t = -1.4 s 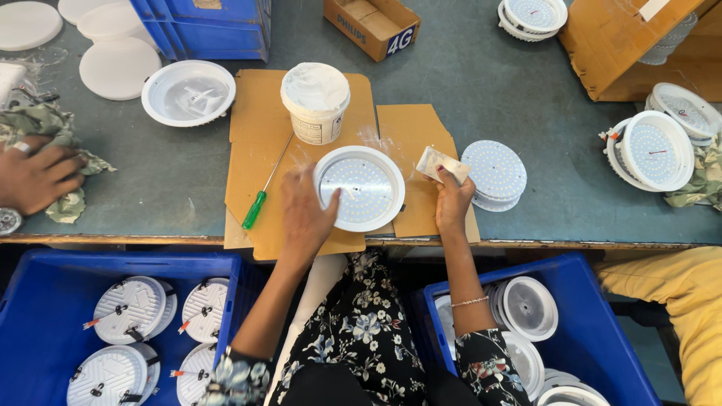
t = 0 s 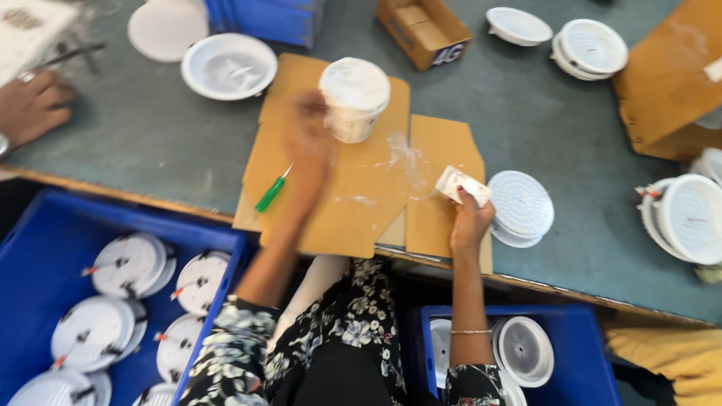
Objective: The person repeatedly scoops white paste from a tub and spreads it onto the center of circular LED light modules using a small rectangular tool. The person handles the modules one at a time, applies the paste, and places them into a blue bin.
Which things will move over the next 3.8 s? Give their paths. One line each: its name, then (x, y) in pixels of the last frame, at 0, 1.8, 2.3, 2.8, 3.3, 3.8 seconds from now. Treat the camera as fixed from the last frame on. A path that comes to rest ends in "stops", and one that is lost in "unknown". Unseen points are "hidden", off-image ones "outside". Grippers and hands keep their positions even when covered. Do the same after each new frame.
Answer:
white round lamp housing with paste: (229, 67) hidden hidden hidden (240, 98) (241, 74)

